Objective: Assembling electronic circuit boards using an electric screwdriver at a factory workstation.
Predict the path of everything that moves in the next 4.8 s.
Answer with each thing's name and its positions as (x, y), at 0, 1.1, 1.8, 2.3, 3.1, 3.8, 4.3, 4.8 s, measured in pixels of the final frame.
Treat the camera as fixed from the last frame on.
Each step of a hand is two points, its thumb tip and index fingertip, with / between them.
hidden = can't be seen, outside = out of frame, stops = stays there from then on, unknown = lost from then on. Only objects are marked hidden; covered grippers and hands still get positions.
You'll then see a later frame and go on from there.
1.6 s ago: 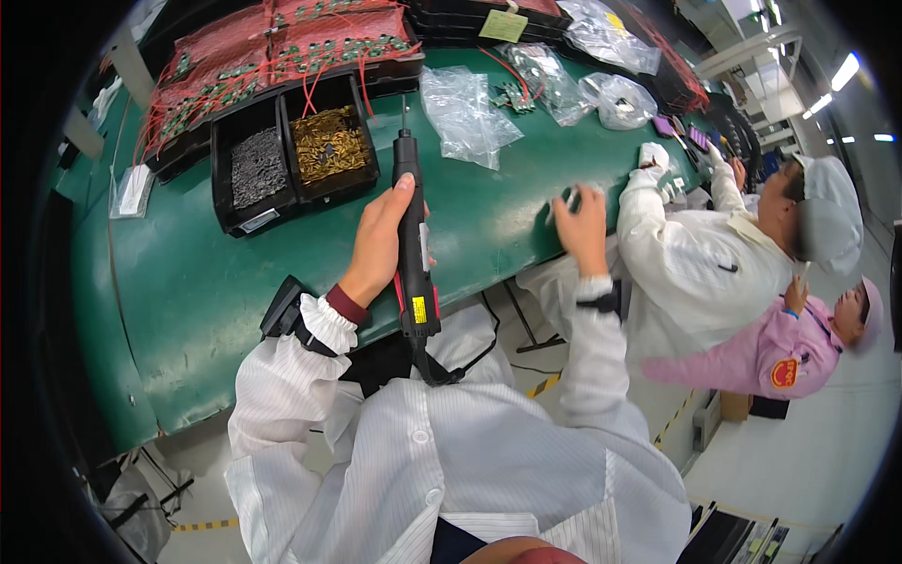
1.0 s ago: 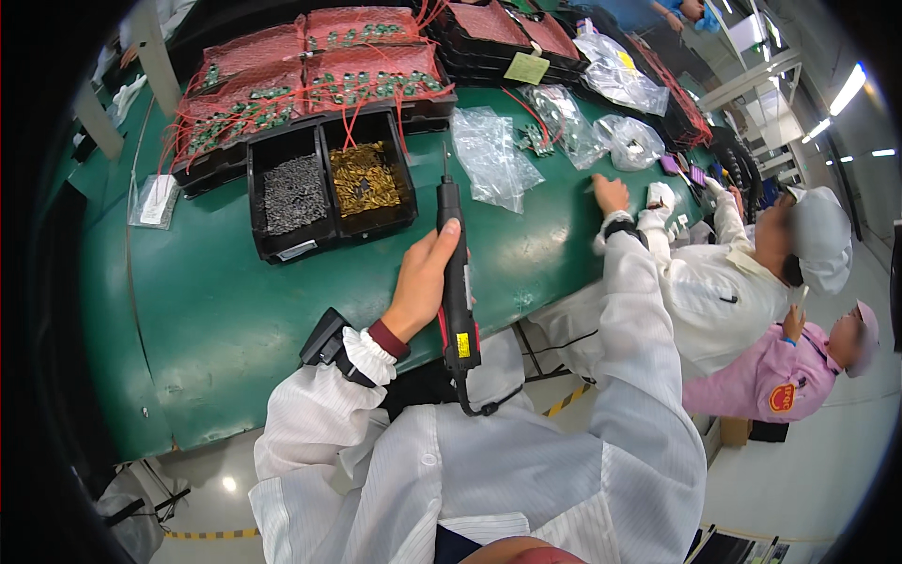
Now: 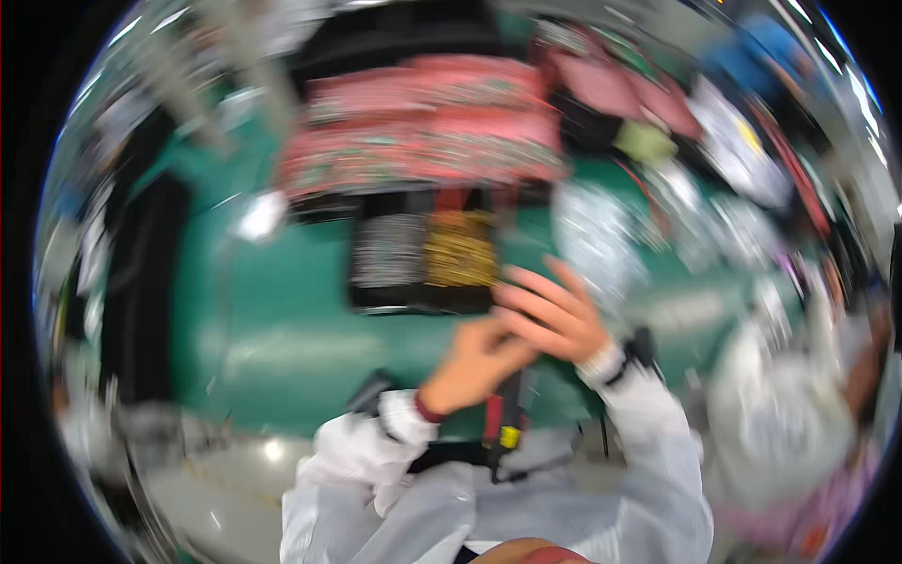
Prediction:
black and red electric screwdriver: (510, 364) (545, 341) (559, 342) (526, 403) (522, 405) (516, 403) stops
left hand: (530, 346)/(529, 340) (551, 382)/(537, 373) (546, 381)/(518, 394) (541, 342)/(540, 360) (553, 347)/(535, 365) (556, 371)/(528, 366) stops
right hand: (517, 326)/(502, 315) (535, 306)/(525, 293) (534, 348)/(539, 345) (511, 435)/(503, 439) (499, 456)/(496, 440) (494, 462)/(486, 448) (494, 447)/(486, 442) (490, 448)/(482, 442)

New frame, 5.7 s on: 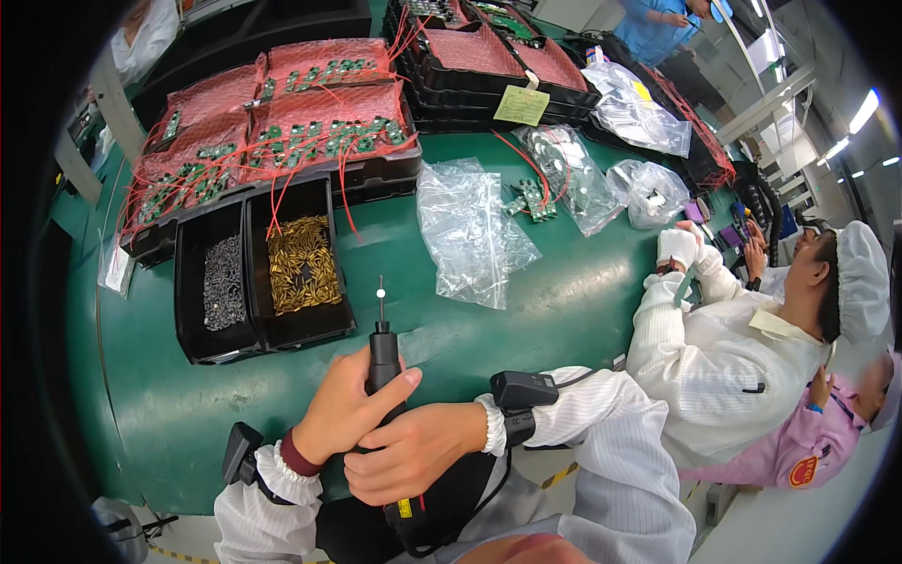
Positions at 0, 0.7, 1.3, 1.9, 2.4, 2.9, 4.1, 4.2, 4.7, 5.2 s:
black and red electric screwdriver: (390, 426) (390, 423) (390, 423) (390, 422) (390, 424) (390, 421) (393, 417) (391, 424) (396, 418) (407, 376)
left hand: (418, 375)/(398, 382) (409, 373)/(393, 376) (408, 371)/(393, 376) (408, 371)/(393, 376) (408, 374)/(392, 377) (407, 370)/(394, 374) (413, 367)/(400, 369) (417, 373)/(402, 371) (421, 363)/(404, 367) (405, 345)/(412, 366)
right hand: (376, 483)/(366, 474) (378, 484)/(371, 469) (375, 486)/(366, 478) (376, 482)/(371, 473) (379, 491)/(371, 481) (376, 486)/(369, 477) (385, 478)/(389, 467) (386, 482)/(389, 470) (395, 466)/(390, 462) (411, 416)/(409, 412)

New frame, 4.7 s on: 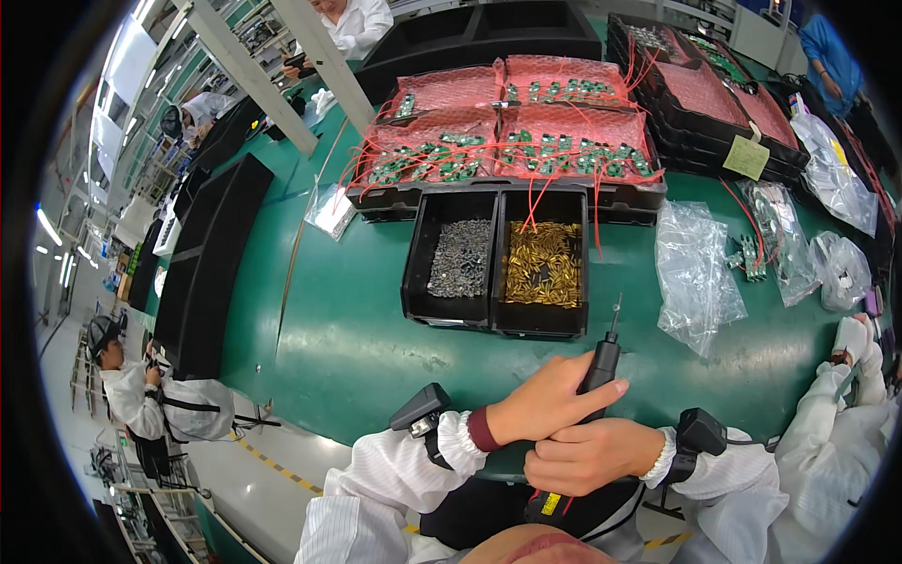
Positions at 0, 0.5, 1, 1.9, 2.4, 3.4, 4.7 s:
black and red electric screwdriver: (581, 426) (617, 390) (684, 356) (706, 340) stops
left hand: (621, 386)/(602, 385) (619, 364)/(611, 385) (637, 383)/(613, 411) (645, 396)/(620, 405) (651, 378)/(640, 432) (641, 402)/(608, 442) (504, 466)/(503, 457)
right hand: (549, 467)/(548, 463) (591, 429)/(592, 425) (665, 382)/(670, 358) (743, 326)/(734, 311) (760, 298)/(753, 296) (758, 306)/(755, 306) (734, 302)/(734, 301)

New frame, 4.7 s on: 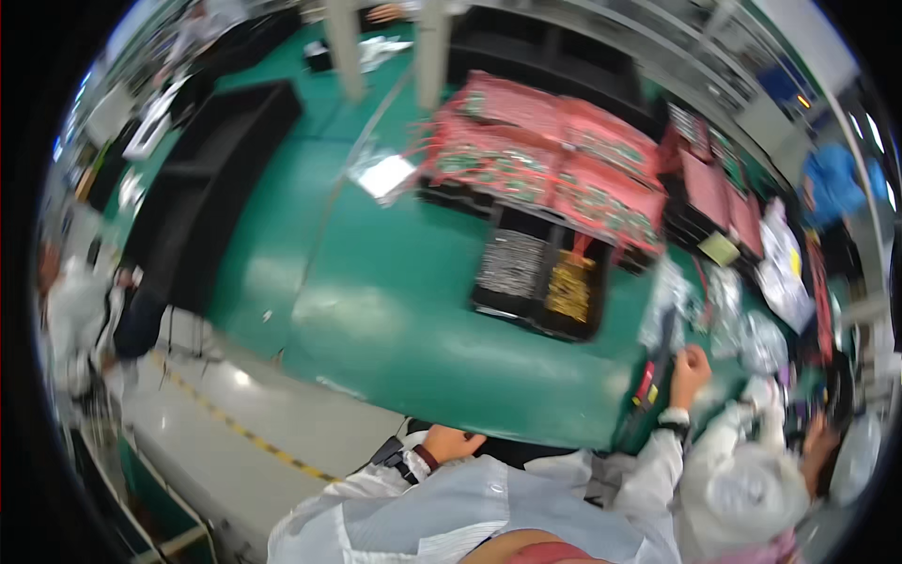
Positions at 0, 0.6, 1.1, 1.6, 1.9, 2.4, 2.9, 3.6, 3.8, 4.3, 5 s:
left hand: (482, 432)/(480, 424) (472, 424)/(468, 412) (445, 412)/(441, 395) (548, 439)/(551, 429) (525, 443)/(527, 427) (426, 412)/(416, 400) (410, 409)/(421, 418) (426, 444)/(410, 438) (430, 448)/(418, 440) (445, 413)/(409, 407) (373, 393)/(373, 387)
right hand: (680, 348)/(680, 347) (690, 359)/(699, 336) (684, 350)/(689, 337) (681, 355)/(687, 343) (678, 355)/(685, 342) (677, 359)/(684, 343) (675, 356)/(679, 345) (671, 355)/(672, 346) stops

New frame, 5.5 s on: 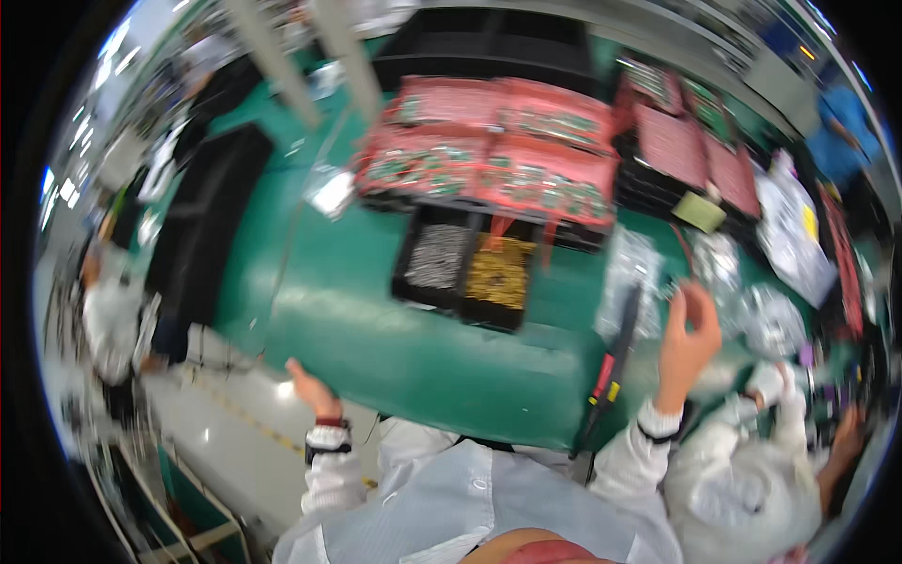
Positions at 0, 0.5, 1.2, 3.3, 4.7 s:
black tray of circuit boards with pink bubble wrap: (839, 261) (839, 261) (839, 261) (852, 232) (834, 194)
left hand: (289, 362)/(302, 353) (275, 374)/(292, 369) (261, 355)/(276, 375) unknown
right hand: (679, 296)/(683, 285) (788, 189)/(795, 193) (832, 312)/(848, 299) (857, 277)/(864, 277) (852, 260)/(858, 261)

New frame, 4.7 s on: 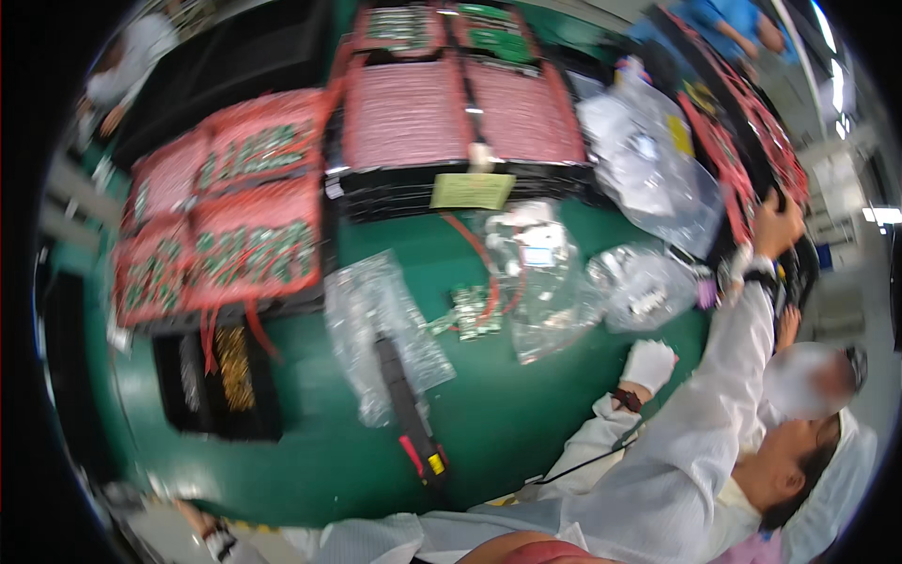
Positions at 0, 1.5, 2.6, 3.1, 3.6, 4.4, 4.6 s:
black tray of circuit boards with pink bubble wrap: (740, 113) (172, 153) (200, 205) (188, 218) (198, 214) (178, 235) (182, 232)
left hand: (174, 481)/(179, 482) (169, 480)/(177, 488) (193, 378)/(174, 345) (137, 314)/(123, 300) (135, 301)/(132, 292) (129, 317)/(121, 307) (171, 353)/(156, 321)
right hand: (772, 190)/(781, 190) (260, 239)/(259, 221) (293, 269)/(291, 258) (291, 269)/(289, 253) (305, 277)/(296, 254) (278, 294)/(273, 272) (286, 363)/(303, 355)

